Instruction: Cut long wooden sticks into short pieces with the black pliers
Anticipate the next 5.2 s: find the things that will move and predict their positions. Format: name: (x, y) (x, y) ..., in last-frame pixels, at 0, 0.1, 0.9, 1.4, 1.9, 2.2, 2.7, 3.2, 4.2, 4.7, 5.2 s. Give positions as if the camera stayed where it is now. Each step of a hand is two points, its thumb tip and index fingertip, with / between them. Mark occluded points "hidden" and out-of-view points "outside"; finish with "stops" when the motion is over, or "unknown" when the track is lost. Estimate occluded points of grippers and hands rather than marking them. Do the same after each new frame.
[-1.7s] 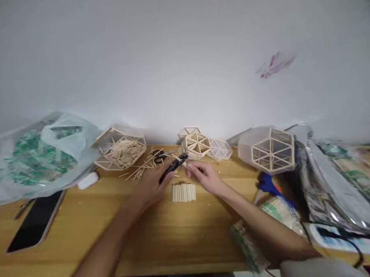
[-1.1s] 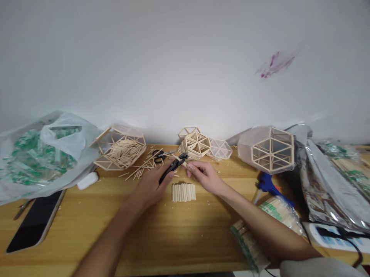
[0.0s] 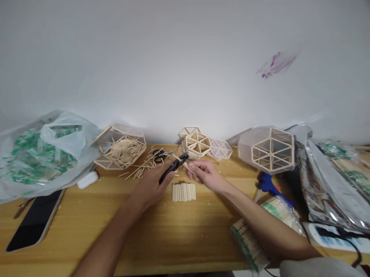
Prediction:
black pliers: (175, 165) (174, 165) (174, 166) (161, 157) (168, 161) (173, 163) (178, 164) (177, 166) (176, 168) (176, 167) (170, 161)
short wooden stick: (183, 162) (183, 162) (182, 162) (180, 162) (182, 163) (182, 160) (186, 162) (185, 165) (184, 168) (184, 168) (185, 172)
left hand: (172, 173)/(176, 159) (172, 173)/(176, 159) (171, 173)/(173, 159) (160, 163)/(159, 166) (165, 167)/(164, 171) (170, 170)/(168, 168) (173, 173)/(173, 168) (172, 174)/(170, 172) (173, 172)/(169, 180) (172, 171)/(166, 182) (166, 166)/(162, 178)
right hand: (189, 165)/(188, 177) (188, 164)/(187, 176) (187, 165)/(189, 179) (187, 169)/(185, 170) (189, 174)/(186, 173) (184, 168)/(182, 164) (188, 165)/(187, 172) (186, 168)/(189, 176) (187, 171)/(186, 177) (185, 171)/(183, 175) (183, 172)/(181, 172)

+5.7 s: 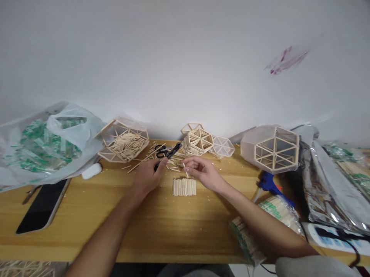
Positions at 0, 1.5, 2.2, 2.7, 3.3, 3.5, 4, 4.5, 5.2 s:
black pliers: (169, 155) (172, 156) (169, 154) (162, 149) (153, 149) (159, 151) (167, 154) (174, 159) (174, 160)
short wooden stick: (186, 170) (180, 182) hidden hidden hidden hidden hidden hidden hidden
long wooden stick: hidden hidden hidden (190, 163) (187, 170) (199, 170) (198, 168) (201, 173) (202, 174)
left hand: (166, 159)/(163, 170) (168, 160)/(165, 169) (166, 158)/(161, 171) (158, 153)/(158, 170) (147, 154)/(156, 168) (153, 157)/(158, 171) (162, 160)/(162, 164) (169, 165)/(166, 164) (170, 165)/(167, 165)
right hand: (183, 169)/(181, 164) (175, 179)/(178, 181) (189, 163)/(188, 166) (196, 164)/(194, 165) (188, 166)/(185, 168) (190, 166)/(185, 166) (191, 158)/(196, 164) (189, 162)/(184, 160) (189, 162)/(184, 159)

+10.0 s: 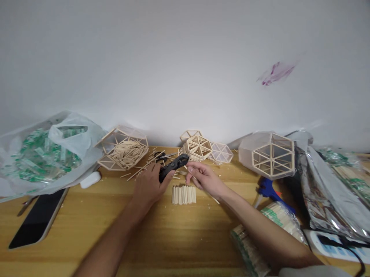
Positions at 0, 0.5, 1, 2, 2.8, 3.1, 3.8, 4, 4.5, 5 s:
black pliers: (174, 165) (160, 156) (154, 162) (124, 153) (119, 154) (119, 153) (117, 154) (116, 154) (119, 153) (120, 152)
long wooden stick: (202, 185) (201, 185) (167, 182) (153, 163) (149, 163) (149, 162) (150, 163) (150, 163) (153, 163) (154, 163)
left hand: (171, 171)/(162, 170) (158, 161)/(161, 174) (163, 175)/(165, 176) (123, 151)/(141, 159) (114, 154)/(134, 160) (114, 151)/(132, 160) (114, 153)/(132, 159) (115, 154)/(133, 159) (119, 150)/(136, 158) (130, 152)/(135, 156)
right hand: (187, 167)/(181, 167) (189, 168)/(182, 162) (193, 161)/(197, 164) (191, 175)/(183, 171) (187, 172)/(180, 169) stops

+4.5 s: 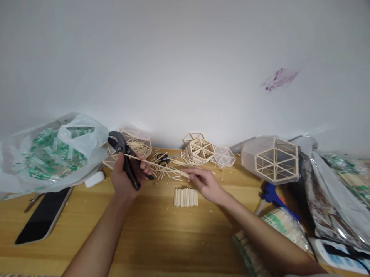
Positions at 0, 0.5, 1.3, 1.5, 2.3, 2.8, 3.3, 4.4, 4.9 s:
black pliers: (125, 154) (125, 153) (116, 150) (124, 150) (128, 152) (127, 151) (128, 152) (179, 171) (180, 171)
long wooden stick: (157, 165) (158, 165) (161, 163) (161, 164) (163, 166) (163, 166) (164, 163) (176, 153) (176, 153)
left hand: (124, 151)/(140, 159) (135, 153)/(139, 157) (140, 154)/(140, 152) (147, 158)/(146, 154) (149, 156)/(145, 163) (149, 156)/(145, 164) (146, 156)/(147, 157) (177, 178)/(180, 161) (179, 179)/(182, 162)
right hand: (189, 175)/(181, 172) (188, 175)/(181, 172) (188, 176)/(182, 172) (187, 177)/(181, 174) (185, 179)/(186, 175) (186, 177)/(187, 176) (187, 176)/(185, 177) (191, 170)/(188, 171) (192, 170)/(187, 171)

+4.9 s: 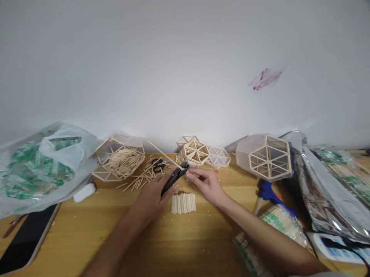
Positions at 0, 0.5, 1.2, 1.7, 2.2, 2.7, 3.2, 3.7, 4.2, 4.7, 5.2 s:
black pliers: (175, 176) (174, 177) (176, 176) (175, 176) (173, 175) (159, 167) (171, 170) (175, 176) stops
short wooden measuring piece: hidden hidden hidden (193, 178) (189, 176) (186, 174) hidden hidden hidden hidden hidden
left hand: (174, 185)/(177, 167) (175, 186)/(177, 173) (175, 184)/(169, 182) (173, 183)/(168, 180) (173, 182)/(168, 181) (158, 174)/(157, 176) (167, 178)/(163, 177) (171, 181)/(166, 187) (172, 182)/(167, 188) (171, 184)/(167, 192) (171, 182)/(163, 186)
right hand: (186, 175)/(182, 176) (186, 176)/(183, 181) (185, 173)/(197, 185) (181, 176)/(199, 187) (186, 170)/(192, 192) (188, 178)/(183, 177) (184, 178)/(182, 170) (186, 176)/(184, 179) (187, 176)/(191, 186) (187, 178)/(192, 187) (184, 177)/(185, 182)

